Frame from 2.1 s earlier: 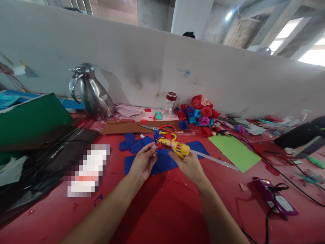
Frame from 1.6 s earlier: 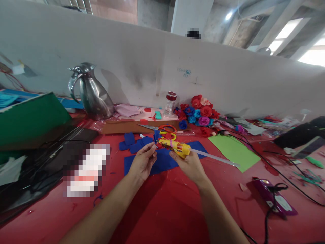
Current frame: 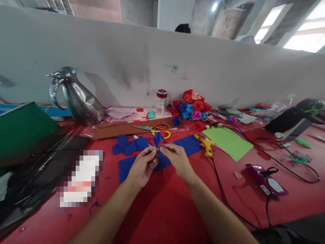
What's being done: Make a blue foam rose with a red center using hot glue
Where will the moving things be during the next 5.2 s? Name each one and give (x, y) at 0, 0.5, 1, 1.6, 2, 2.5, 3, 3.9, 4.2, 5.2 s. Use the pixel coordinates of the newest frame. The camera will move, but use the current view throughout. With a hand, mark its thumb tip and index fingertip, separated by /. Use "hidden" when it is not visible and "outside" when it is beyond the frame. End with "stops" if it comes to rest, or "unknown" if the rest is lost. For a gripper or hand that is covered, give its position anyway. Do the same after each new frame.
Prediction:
blue foam rose with red center: (158, 139) (159, 140) (157, 142) (156, 143) (153, 144) (155, 145) (155, 143) (158, 146) (161, 148) (158, 142)
left hand: (159, 151)/(156, 151) (159, 151)/(156, 152) (158, 151)/(153, 150) (145, 144)/(150, 151) (155, 154)/(154, 149) (148, 149)/(149, 149) (149, 149)/(150, 150) (159, 152)/(160, 153) (162, 155)/(162, 153) (156, 151)/(156, 153)
right hand: (159, 149)/(156, 149) (159, 150)/(158, 151) (159, 153)/(158, 155) (158, 153)/(157, 155) (156, 153)/(155, 154) (158, 152)/(157, 154) (158, 151)/(156, 152) (167, 144)/(165, 148) (166, 146)/(167, 149) (168, 142)/(166, 151)

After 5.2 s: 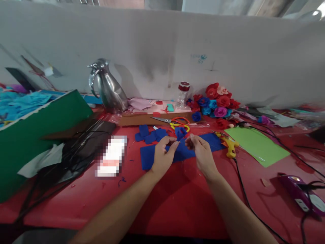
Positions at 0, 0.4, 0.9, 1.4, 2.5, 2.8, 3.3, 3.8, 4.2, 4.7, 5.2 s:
yellow hot glue gun: (229, 144) (229, 144) (229, 144) (229, 144) (229, 144) (230, 142) (274, 142) (232, 178) (211, 179) (208, 177) (213, 176)
blue foam rose with red center: (180, 134) (181, 135) (182, 137) (166, 127) (172, 131) (178, 139) (182, 142) (185, 147) stops
blue foam petal: hidden (158, 136) (154, 139) (179, 134) (184, 148) (180, 156) (181, 158) (184, 165) stops
left hand: (178, 142)/(178, 144) (174, 147)/(180, 147) (175, 147)/(178, 149) (172, 139)/(172, 138) (184, 143)/(177, 143) (189, 150)/(182, 149) (186, 154)/(183, 152) (185, 160)/(184, 160) stops
right hand: (190, 135)/(186, 144) (165, 135)/(162, 136) (151, 142)/(149, 141) (182, 137)/(181, 137) (220, 139)/(220, 135) (228, 150)/(231, 150) (247, 145)/(245, 143) (219, 185)/(214, 186) (203, 189)/(204, 191) (200, 185)/(203, 193) (205, 182)/(206, 188)

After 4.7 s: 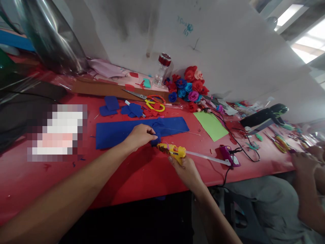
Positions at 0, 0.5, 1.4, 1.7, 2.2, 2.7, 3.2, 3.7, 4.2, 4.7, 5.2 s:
yellow hot glue gun: (175, 151) (179, 150) (194, 124) (197, 128) stops
blue foam rose with red center: (158, 125) (158, 126) (146, 117) (149, 108) (149, 104) (147, 105) (149, 108) (151, 110) (155, 109) stops
blue foam petal: (155, 141) (156, 141) (157, 128) (159, 123) (172, 109) (165, 109) stops
left hand: (157, 138)/(156, 138) (155, 139)/(156, 138) (156, 123)/(153, 121) (153, 123)/(152, 122) (150, 112)/(149, 117) (155, 116)/(149, 117) (154, 119)/(152, 120) (156, 120)/(153, 121) stops
right hand: (169, 157)/(170, 164) (173, 155)/(173, 159) (191, 120)/(190, 119) (154, 123)/(154, 128) (174, 108)/(173, 114) (168, 108)/(165, 115) (168, 109)/(163, 118) stops

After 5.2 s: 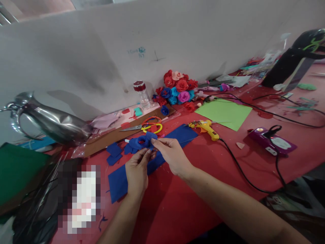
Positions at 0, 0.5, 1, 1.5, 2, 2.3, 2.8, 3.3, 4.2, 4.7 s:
blue foam rose with red center: (144, 142) (144, 141) (144, 142) (144, 143) (144, 142) (144, 143) (143, 143) (140, 144) (137, 142) (142, 140)
left hand: (152, 150)/(151, 150) (151, 150)/(151, 149) (150, 151)/(150, 151) (149, 151)/(148, 150) (149, 152)/(149, 149) (149, 152)/(150, 151) (147, 154)/(148, 152) (145, 152)/(144, 151) (146, 152)/(145, 156) (146, 151)/(144, 149)
right hand: (150, 139)/(153, 151) (150, 140)/(153, 152) (154, 148)/(153, 152) (147, 152)/(147, 152) (145, 151)/(148, 152) (144, 151)/(147, 153) (144, 152)/(149, 155) (153, 141)/(153, 145) (146, 150)/(148, 148) (149, 149)/(150, 146)

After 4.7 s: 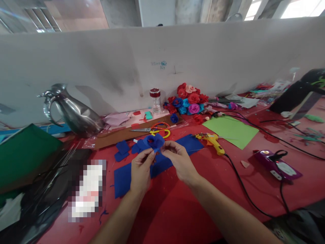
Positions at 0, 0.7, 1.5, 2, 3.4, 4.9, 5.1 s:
blue foam rose with red center: (154, 142) (156, 142) (156, 142) (155, 142) (153, 142) (160, 145) (158, 145)
left hand: (156, 152)/(154, 150) (158, 154)/(159, 152) (159, 154)/(160, 153) (159, 153)/(157, 151) (155, 151)/(153, 151) (161, 153)/(160, 154) (159, 151)/(159, 153)
right hand: (160, 151)/(161, 148) (155, 152)/(158, 151) (158, 153)/(157, 153) (163, 151)/(161, 150) (156, 157)/(153, 159) (172, 142)/(170, 143) (163, 150)/(163, 152)

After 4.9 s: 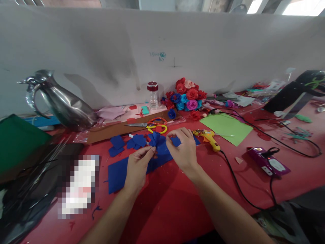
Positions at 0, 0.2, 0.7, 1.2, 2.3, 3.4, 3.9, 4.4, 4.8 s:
left hand: (157, 148)/(157, 149) (156, 147)/(155, 148) (155, 148)/(154, 149) (155, 149)/(156, 150) (154, 149)/(155, 150) (153, 151)/(156, 149) (154, 149)/(151, 148) stops
right hand: (169, 138)/(167, 139) (160, 146)/(159, 148) (155, 146)/(155, 147) (155, 146)/(156, 146) (154, 148)/(157, 147) (154, 147)/(157, 145) (151, 150)/(155, 148) stops

